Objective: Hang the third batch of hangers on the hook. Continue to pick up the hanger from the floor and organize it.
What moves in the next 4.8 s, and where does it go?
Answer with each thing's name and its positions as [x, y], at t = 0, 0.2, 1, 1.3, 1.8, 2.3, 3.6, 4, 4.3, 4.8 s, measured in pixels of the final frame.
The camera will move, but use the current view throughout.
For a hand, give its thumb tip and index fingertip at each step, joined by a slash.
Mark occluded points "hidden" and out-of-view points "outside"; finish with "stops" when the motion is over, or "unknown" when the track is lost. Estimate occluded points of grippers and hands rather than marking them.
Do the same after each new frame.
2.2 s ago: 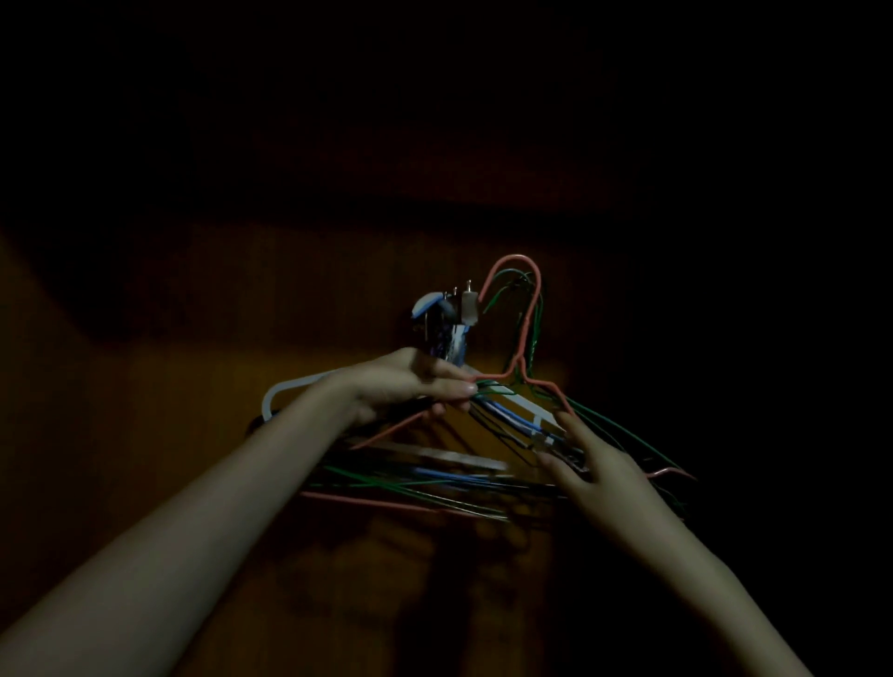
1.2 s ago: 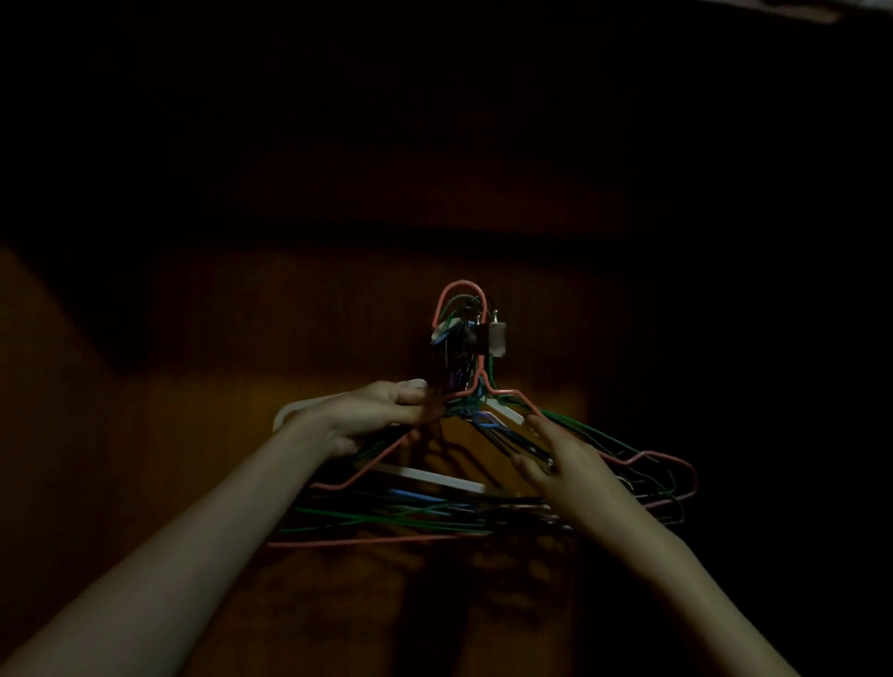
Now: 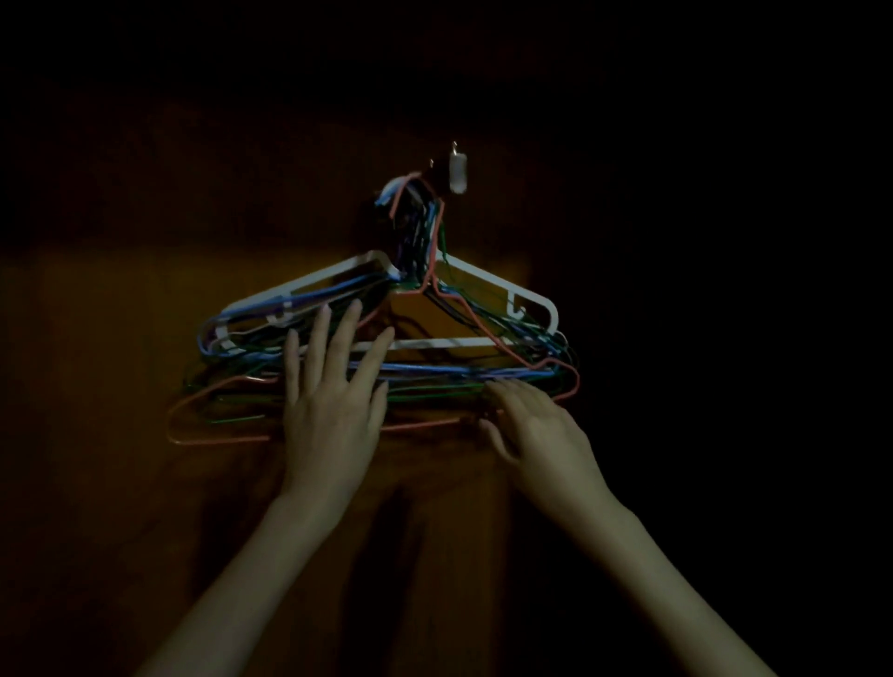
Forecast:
left hand: [381, 385]/[382, 324] [446, 468]/[452, 406] outside outside outside outside outside outside outside outside
right hand: [479, 423]/[486, 379] [515, 484]/[525, 451] outside outside outside outside outside outside outside outside

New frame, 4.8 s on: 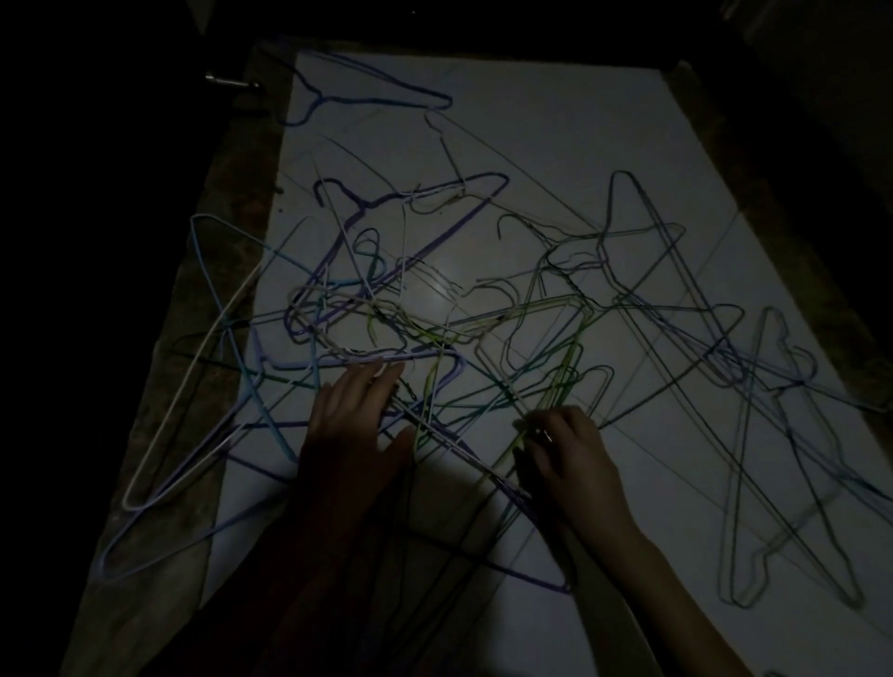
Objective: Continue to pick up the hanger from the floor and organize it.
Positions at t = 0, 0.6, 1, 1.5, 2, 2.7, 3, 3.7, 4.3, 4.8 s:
off-white wire hanger: [426, 374] [435, 402] [478, 381] [437, 393] [411, 383] [374, 412] [379, 427] stops
dark green wire hanger: [592, 282] [592, 282] [592, 282] [592, 282] [592, 282] [576, 319] [556, 354] [566, 344] [577, 305] [547, 293]
left hand: [413, 425]/[397, 370] [427, 429]/[411, 370] [425, 419]/[413, 352] [441, 333]/[396, 257] [407, 304]/[414, 276] [390, 297]/[414, 289] [394, 313]/[419, 303] [397, 321]/[422, 309] stops
right hand: [528, 440]/[524, 420] [539, 436]/[523, 420] [584, 395]/[569, 376] [536, 412]/[520, 395] [512, 389]/[500, 371] [500, 398]/[491, 383] [491, 458]/[490, 447] [536, 426]/[525, 438] [510, 369]/[512, 387] [452, 379]/[459, 383]

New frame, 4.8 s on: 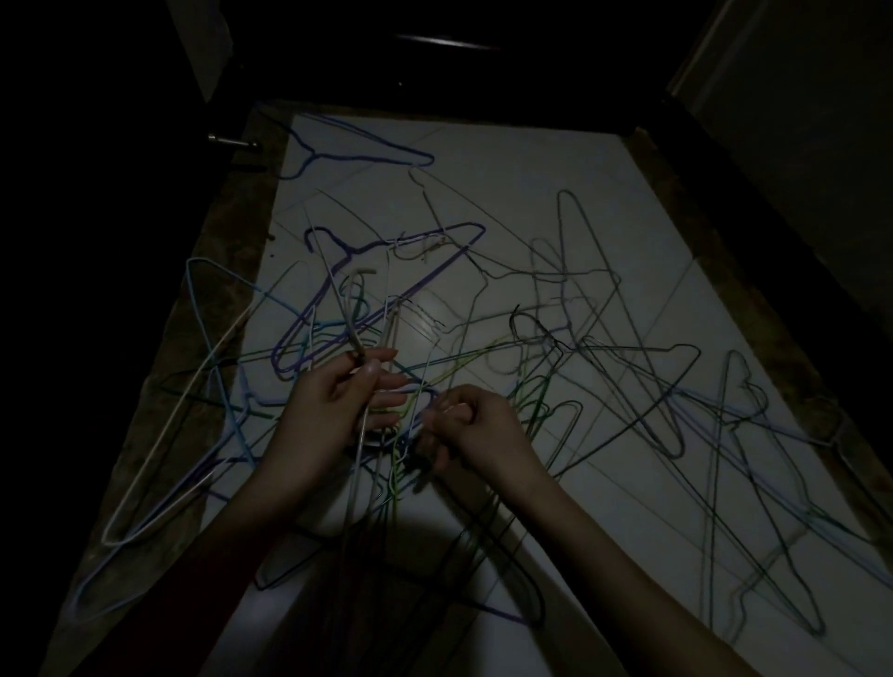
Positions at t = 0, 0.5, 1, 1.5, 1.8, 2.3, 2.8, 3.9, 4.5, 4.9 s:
off-white wire hanger: [359, 454] [385, 466] [379, 478] [375, 469] [370, 469] [366, 468] [374, 453] [364, 420] [310, 392] [374, 432]
dark green wire hanger: [509, 335] [504, 386] [504, 386] [518, 395] [518, 389] [508, 454] [475, 356] [524, 344] [491, 389] [428, 416]
left hand: [376, 362]/[398, 349] [417, 411]/[420, 380] [419, 417]/[423, 382] [411, 397]/[409, 364] [406, 398]/[405, 363] [403, 394]/[399, 362] [417, 381]/[412, 342] [387, 358]/[392, 339] [355, 307]/[379, 287] [421, 373]/[446, 357]
right hand: [427, 413]/[433, 416] [381, 488]/[412, 490] [418, 452]/[421, 439] [552, 401]/[544, 404] [546, 403]/[536, 402] [578, 505]/[562, 501] [597, 515]/[590, 529] [539, 340]/[525, 343] [631, 340]/[605, 352] [554, 348]/[527, 348]

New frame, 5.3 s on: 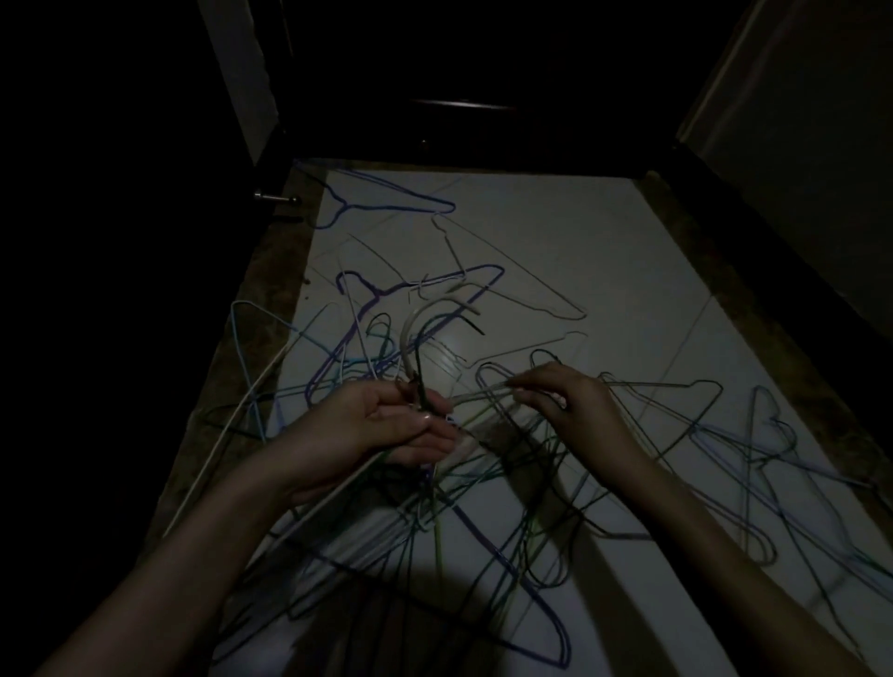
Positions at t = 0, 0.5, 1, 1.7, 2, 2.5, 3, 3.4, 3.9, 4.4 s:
off-white wire hanger: [391, 475] [375, 482] [375, 480] [422, 487] [433, 491] [391, 488] [373, 487] [374, 492] [378, 496] [367, 489]
dark green wire hanger: [412, 482] [391, 489] [389, 485] [431, 494] [440, 495] [401, 495] [384, 495] [383, 498] [388, 502] [379, 496]
mauve wire hanger: [600, 477] [601, 474] [576, 478] [469, 491] [462, 494] [416, 497] [403, 491] [406, 490] [409, 494] [406, 487]
lime green wire hanger: [491, 472] [491, 472] [491, 472] [491, 472] [491, 472] [491, 472] [491, 472] [547, 462] [549, 475] [561, 405]
blue-violet plastic hanger: [426, 551] [426, 551] [426, 551] [426, 551] [426, 551] [426, 551] [437, 552] [471, 567] [461, 570] [461, 570]
left hand: [430, 421]/[448, 414] [420, 419]/[436, 409] [417, 414]/[432, 401] [450, 412]/[461, 382] [458, 409]/[462, 373] [425, 409]/[424, 398] [402, 405]/[407, 397] [406, 416]/[409, 409] [414, 419]/[415, 411] [402, 410]/[405, 406]
right hand: [517, 392]/[505, 382] [579, 517]/[564, 493] [581, 492]/[568, 478] [463, 414]/[460, 411] [456, 416]/[469, 426] [497, 484]/[489, 485] [466, 486]/[468, 483] [538, 463]/[537, 461] [492, 506]/[510, 512] [525, 460]/[526, 469]

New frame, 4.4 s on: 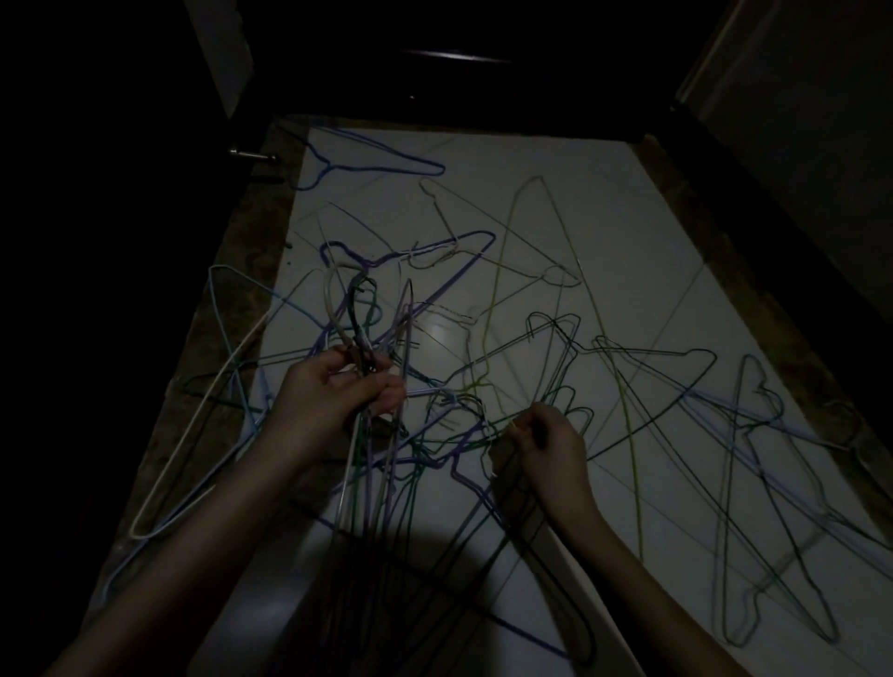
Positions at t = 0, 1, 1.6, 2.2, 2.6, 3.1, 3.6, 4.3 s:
off-white wire hanger: [352, 454] [352, 455] [344, 456] [372, 463] [383, 467] [370, 473] [338, 470] [332, 478]
dark green wire hanger: [364, 461] [364, 461] [359, 460] [387, 470] [396, 473] [383, 479] [351, 475] [345, 482]
mauve wire hanger: [389, 449] [385, 448] [375, 448] [411, 455] [416, 460] [407, 468] [371, 466] [371, 473]
lime green wire hanger: [551, 363] [520, 376] [541, 380] [459, 412] [441, 445] [416, 456] [379, 457] [373, 468]
blue-violet plastic hanger: [446, 533] [446, 533] [446, 533] [446, 533] [446, 533] [446, 533] [447, 527] [496, 509]
left hand: [387, 375]/[390, 370] [388, 379]/[392, 368] [385, 380]/[391, 365] [422, 400]/[430, 382] [431, 398]/[445, 376] [429, 428]/[437, 394] [395, 401]/[393, 378] [396, 409]/[396, 387]
right hand: [513, 426]/[514, 435] [522, 381]/[526, 394] [596, 351]/[579, 342] [503, 351]/[489, 349] [482, 371]/[471, 365] [477, 378]/[469, 359] [460, 485]/[469, 468] [514, 451]/[518, 457]

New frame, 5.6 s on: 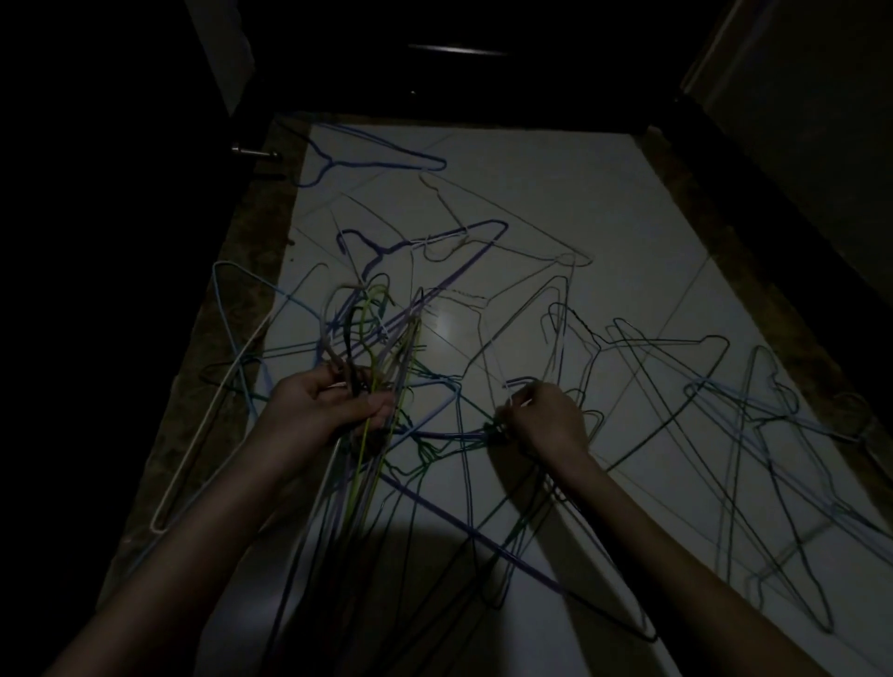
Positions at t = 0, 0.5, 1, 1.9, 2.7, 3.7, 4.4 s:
off-white wire hanger: [331, 468] [307, 434] [269, 430] [283, 450] [245, 435] [238, 436] [314, 429]
dark green wire hanger: [345, 472] [310, 448] [291, 439] [297, 456] [263, 444] [262, 443] [333, 431]
mauve wire hanger: [374, 468] [357, 447] [325, 429] [324, 445] [306, 441] [293, 436] [359, 424]
lime green wire hanger: [368, 461] [351, 438] [328, 425] [328, 441] [294, 434] [296, 428] [351, 420]
thin pale pink wire hanger: hidden hidden hidden [494, 435] [499, 397] [503, 334] [525, 354]
left hand: [383, 400]/[383, 380] [365, 370]/[367, 356] [345, 358]/[343, 340] [350, 380]/[350, 365] [324, 368]/[324, 353] [307, 354]/[306, 343] [360, 344]/[363, 318]
right hand: [504, 404]/[511, 414] [443, 530]/[444, 524] [416, 491]/[415, 485] [486, 383]/[497, 389] [516, 351]/[519, 352] [531, 273]/[525, 277] [506, 295]/[506, 311]

